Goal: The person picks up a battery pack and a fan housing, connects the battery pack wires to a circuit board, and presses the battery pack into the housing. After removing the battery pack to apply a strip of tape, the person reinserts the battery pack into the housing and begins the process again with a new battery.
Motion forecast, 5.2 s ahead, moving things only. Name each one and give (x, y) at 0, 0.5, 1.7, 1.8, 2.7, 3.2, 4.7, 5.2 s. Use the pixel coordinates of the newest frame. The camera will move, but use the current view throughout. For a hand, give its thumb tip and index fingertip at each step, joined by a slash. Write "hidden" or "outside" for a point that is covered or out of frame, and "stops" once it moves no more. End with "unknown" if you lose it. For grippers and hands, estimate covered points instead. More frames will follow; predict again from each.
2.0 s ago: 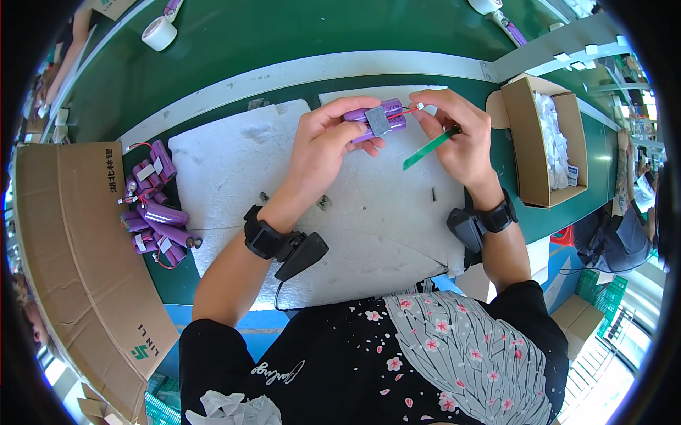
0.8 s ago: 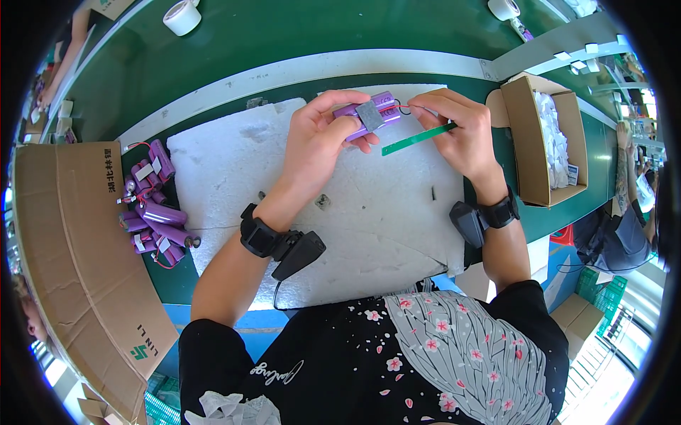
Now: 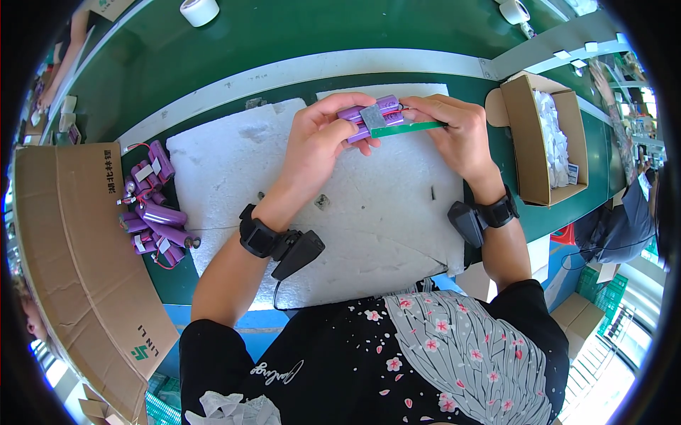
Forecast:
green plastic stick: (409, 129) (411, 148) (400, 143) (400, 143) (400, 145) (395, 150) (419, 136) (423, 144)
left hand: (354, 122)/(372, 100) (352, 120)/(369, 99) (349, 124)/(374, 99) (352, 127)/(374, 100) (346, 123)/(372, 100) (341, 126)/(369, 101) (340, 118)/(364, 95) (340, 117)/(362, 94)
right hand: (413, 113)/(405, 99) (410, 115)/(401, 100) (412, 118)/(406, 106) (412, 118)/(406, 107) (415, 119)/(406, 106) (411, 123)/(399, 106) (421, 106)/(422, 102) (423, 104)/(419, 91)

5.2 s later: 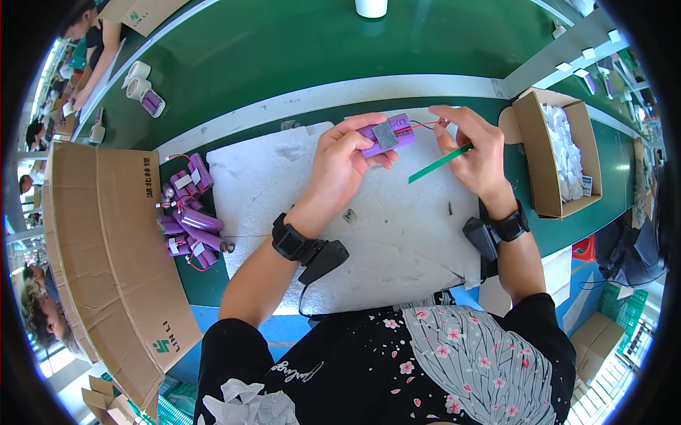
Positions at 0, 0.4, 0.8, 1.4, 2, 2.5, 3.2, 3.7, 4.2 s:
green plastic stick: (439, 164) (433, 151) (437, 154) (434, 155) (427, 161) (438, 153) (429, 157) (435, 150) (436, 160)
right hand: (439, 126)/(435, 115) (437, 128)/(434, 123) (434, 131)/(433, 122) (434, 135)/(429, 126) (427, 139)/(422, 129) (432, 131)/(430, 120) (427, 141)/(423, 132) (430, 135)/(429, 123) (430, 135)/(429, 125)

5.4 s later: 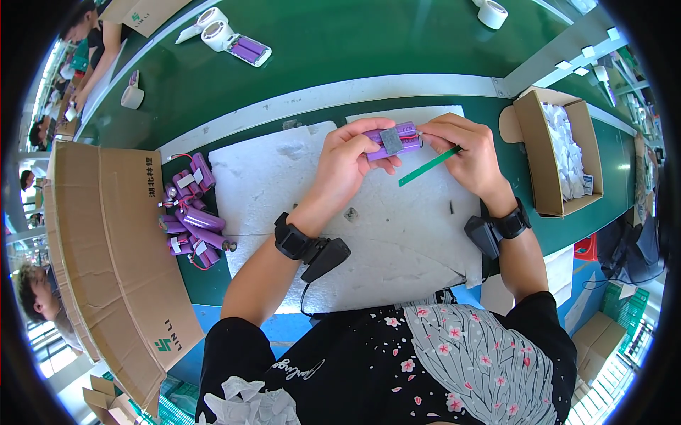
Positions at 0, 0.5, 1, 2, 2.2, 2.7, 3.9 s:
green plastic stick: (429, 166) (429, 163) (429, 165) (427, 163) (426, 161) (427, 150) (426, 163)

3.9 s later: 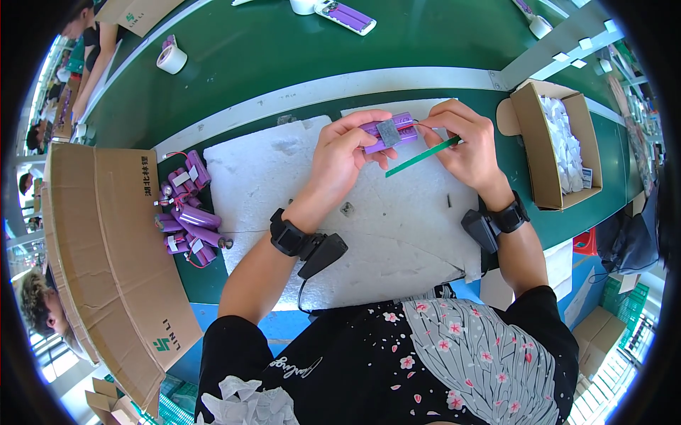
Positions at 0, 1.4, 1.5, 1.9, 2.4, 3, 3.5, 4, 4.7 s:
green plastic stick: (422, 156) (421, 134) (423, 139) (419, 144) (422, 146) (431, 143) (424, 145) (429, 148) (422, 153)

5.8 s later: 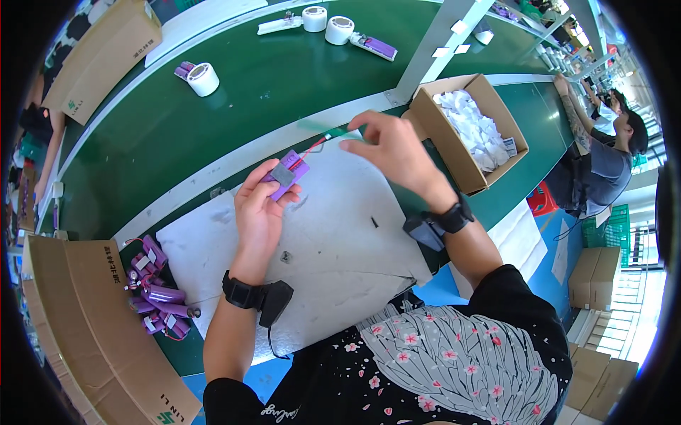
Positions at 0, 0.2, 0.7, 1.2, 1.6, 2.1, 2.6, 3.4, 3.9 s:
purple battery pack with wires: (283, 175) (285, 165) (278, 154) (261, 144) (216, 145) (302, 180) (322, 214) (328, 232) (325, 232)
green plastic stick: (330, 130) (388, 111) (407, 142) stops
white fan housing: (298, 21) (298, 21) (298, 21) (315, 27) (267, 162) (288, 204) stops
small green circuit board: hidden hidden hidden hidden (253, 174) (266, 199) (279, 223) (290, 232) (285, 218)
left hand: (273, 183)/(279, 159) (277, 175)/(275, 152) (280, 167)/(269, 144) (268, 154)/(256, 134) (225, 152)/(207, 140) (298, 206)/(266, 165) (300, 235)/(287, 214) (293, 243)/(295, 224) (284, 239)/(294, 234)
right hand: (356, 146)/(358, 131) (401, 144)/(403, 127) (347, 61)/(347, 46) (318, 38)/(311, 31) (312, 182)/(300, 182) (296, 185)/(288, 174) (310, 221)/(315, 213) (315, 230)/(315, 224) (313, 233)/(308, 224)

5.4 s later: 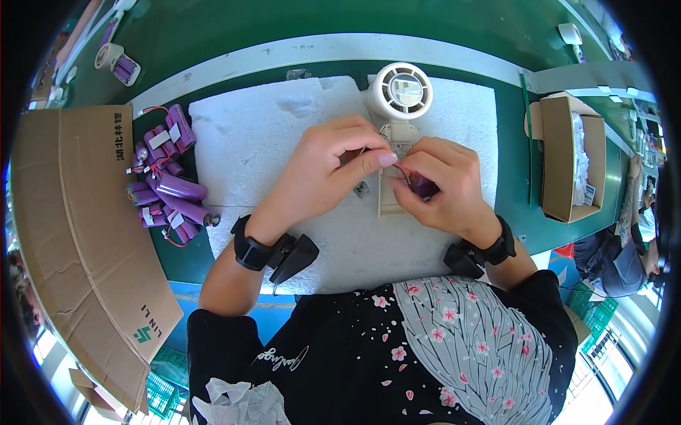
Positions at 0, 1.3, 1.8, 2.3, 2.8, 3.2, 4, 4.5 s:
purple battery pack with wires: (422, 185) (432, 175) stops
small green circuit board: hidden (371, 148) (377, 143) (377, 143) (383, 142) (390, 145) (399, 141) (400, 147)
left hand: (387, 161)/(384, 156) (372, 171)/(384, 149) (373, 169)/(379, 140) (372, 168)/(379, 140) (374, 169)/(383, 142) (373, 163)/(396, 134) (375, 158)/(391, 136) (375, 159)/(392, 141)
right hand: (399, 181)/(402, 165) (402, 171)/(399, 164) (401, 169)/(399, 163) (400, 169)/(399, 164) (402, 169)/(401, 164) (403, 169)/(400, 154) (401, 157)/(409, 131) (399, 160)/(401, 130)

